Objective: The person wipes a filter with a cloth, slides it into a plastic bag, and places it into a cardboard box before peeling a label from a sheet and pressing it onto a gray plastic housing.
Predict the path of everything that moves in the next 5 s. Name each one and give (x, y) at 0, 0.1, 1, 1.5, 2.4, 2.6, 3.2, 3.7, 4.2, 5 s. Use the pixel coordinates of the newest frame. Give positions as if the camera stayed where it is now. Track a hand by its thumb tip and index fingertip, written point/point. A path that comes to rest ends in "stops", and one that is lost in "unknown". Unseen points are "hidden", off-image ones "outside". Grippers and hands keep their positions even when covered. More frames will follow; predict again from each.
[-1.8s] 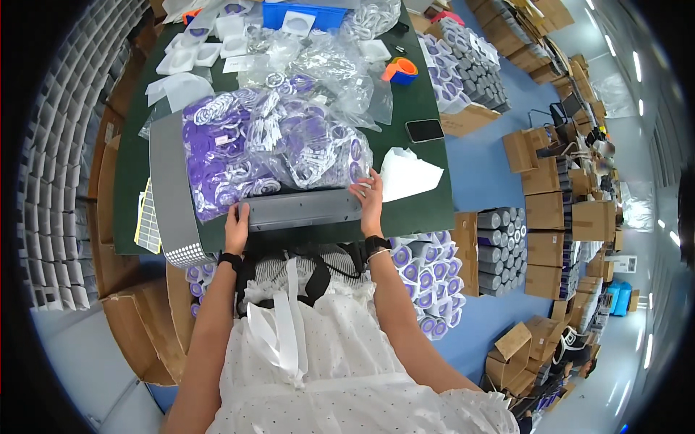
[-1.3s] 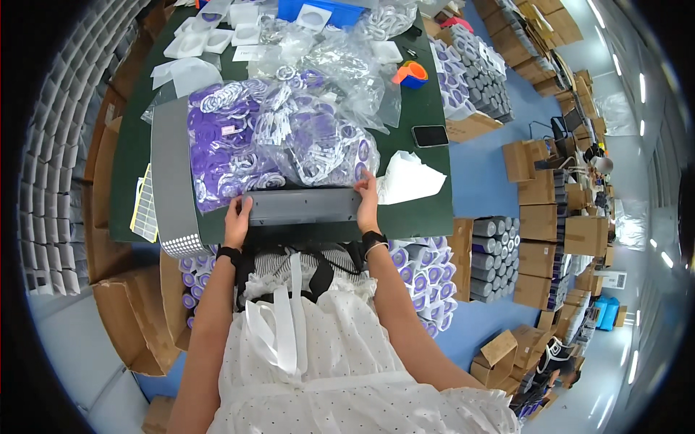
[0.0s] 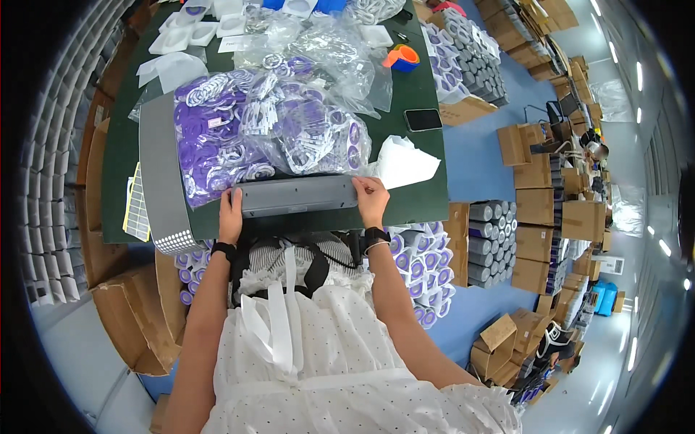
right hand: (354, 180)/(358, 177) (354, 179)/(356, 176) (349, 191)/(353, 183) (350, 201)/(357, 189) (356, 197)/(360, 196) (356, 199)/(360, 195) (353, 200)/(357, 198) (353, 199)/(356, 196) (350, 205)/(354, 197) (350, 196)/(360, 189)

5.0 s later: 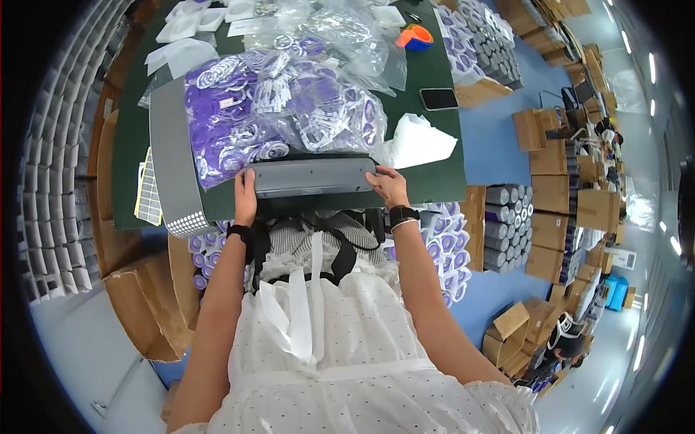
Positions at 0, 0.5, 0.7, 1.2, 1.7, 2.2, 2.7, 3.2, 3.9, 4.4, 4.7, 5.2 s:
gray and purple cylindrical housing: (312, 177) (317, 171) (317, 172) (319, 170) (320, 170) (321, 170) (319, 171) (313, 172) (300, 164) (355, 157) (367, 147) (350, 145)
left hand: (247, 170)/(247, 166) (256, 165)/(257, 166) (255, 167)/(259, 167) (254, 163)/(262, 168) (257, 167)/(263, 166) (259, 169)/(263, 163) (267, 165)/(258, 169) (261, 163)/(252, 167) (283, 196)/(263, 146) (354, 184)/(344, 119) (376, 191)/(346, 104) (323, 137)/(358, 132)
right hand: (366, 174)/(376, 168) (281, 173)/(270, 143) (260, 177)/(256, 150) (266, 178)/(258, 156) (265, 184)/(252, 161) (266, 185)/(249, 162) (378, 143)/(384, 137) (378, 167)/(371, 169) (350, 163)/(346, 162) (416, 145)/(435, 142) (411, 152)/(416, 146) (403, 178)/(405, 178)

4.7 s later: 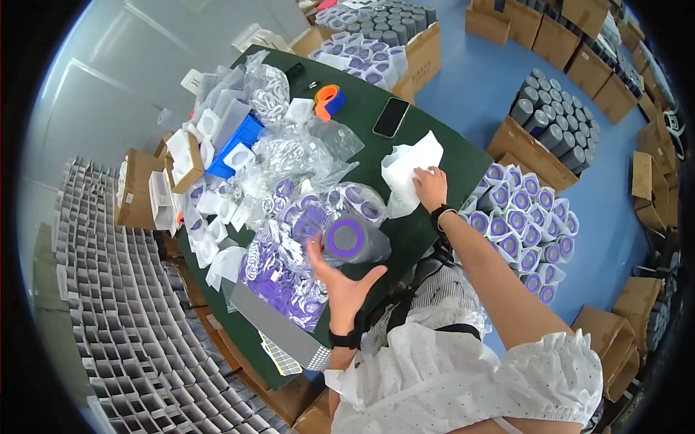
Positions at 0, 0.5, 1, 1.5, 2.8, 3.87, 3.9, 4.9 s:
gray and purple cylindrical housing: (355, 241) (347, 248) (344, 268) stops
translucent white sleeve bag: hidden (420, 191) (416, 189) (413, 163) (317, 242) (278, 255) (280, 253) (347, 246)
left hand: (382, 266)/(308, 241) (319, 269)/(334, 245) (343, 274)/(316, 251) (312, 268)/(305, 252) (279, 257)/(297, 264) (267, 289)/(268, 277) (280, 286)/(273, 272) (368, 288)/(351, 268)
right hand: (416, 179)/(414, 169) (430, 202)/(432, 200) (422, 180)/(423, 177) (413, 132)/(416, 131) (322, 240)/(322, 233) (318, 294)/(308, 253) (321, 288)/(309, 245) (390, 266)/(380, 251)

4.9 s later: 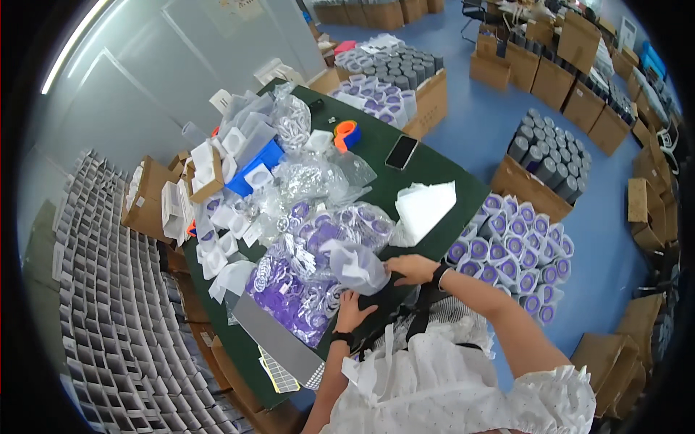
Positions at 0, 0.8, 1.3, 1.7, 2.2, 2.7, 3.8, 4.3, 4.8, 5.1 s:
gray and purple cylindrical housing: (362, 272) (344, 270) (271, 337) (275, 395) (315, 425) (387, 428) (384, 397) stops
translucent white sleeve bag: (356, 267) (339, 267) (265, 340) (270, 399) (315, 423) (389, 427) (383, 398) stops
left hand: (374, 307)/(359, 288) (367, 274)/(344, 267) (251, 343)/(233, 342) (251, 411)/(250, 403) outside/(336, 425) outside/(381, 429) (403, 392)/(401, 389) (414, 394)/(415, 395) (426, 376)/(424, 391) (425, 394)/(417, 406)
right hand: (397, 284)/(388, 269) (361, 294)/(354, 256) (345, 327)/(322, 290) (339, 367)/(316, 354) (350, 419)/(337, 428) (319, 327)/(320, 330) (340, 323)/(328, 320) (336, 322)/(324, 318) (334, 320)/(320, 314) (338, 324)/(326, 322)

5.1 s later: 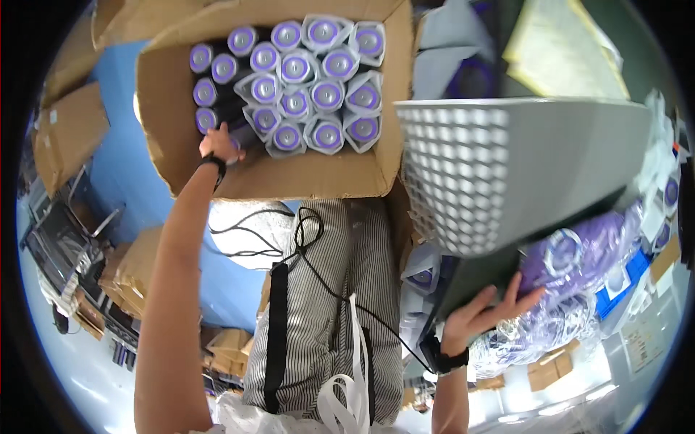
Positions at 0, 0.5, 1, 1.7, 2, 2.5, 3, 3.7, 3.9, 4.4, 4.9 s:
gray and purple cylindrical housing: (236, 139) outside (467, 371) (472, 333) (470, 331) (469, 333) (471, 336) stops
right hand: (496, 289)/(519, 273) (486, 315)/(494, 298) (454, 383)/(451, 358) (451, 355)/(455, 340) (433, 343)/(434, 330) (428, 339)/(429, 328) (416, 351)/(419, 350) outside outside outside outside

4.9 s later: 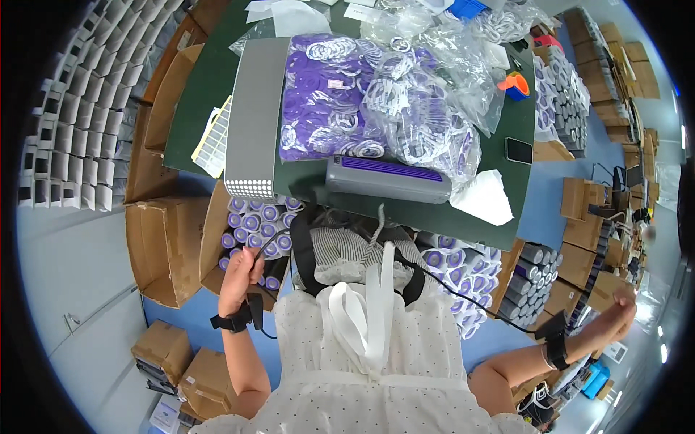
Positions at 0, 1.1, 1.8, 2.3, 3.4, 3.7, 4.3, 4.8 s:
long gray sheet of dot stickers: (255, 117) (263, 123) (258, 134) (251, 130) (249, 138) (249, 137) (252, 136) (247, 124)
left hand: (249, 243)/(252, 270) (239, 181)/(240, 182) (242, 172)/(245, 164) (250, 167)/(249, 156) (259, 166)/(254, 157) (259, 169)/(254, 162) (257, 161)/(257, 155) (234, 115)/(233, 108)
right hand: (630, 308)/(619, 302) (501, 264)/(508, 251) (257, 175)/(258, 154) (260, 169)/(262, 159) (267, 163)/(267, 160) (265, 169)/(267, 165) (271, 169)/(268, 165) (410, 193)/(409, 184)

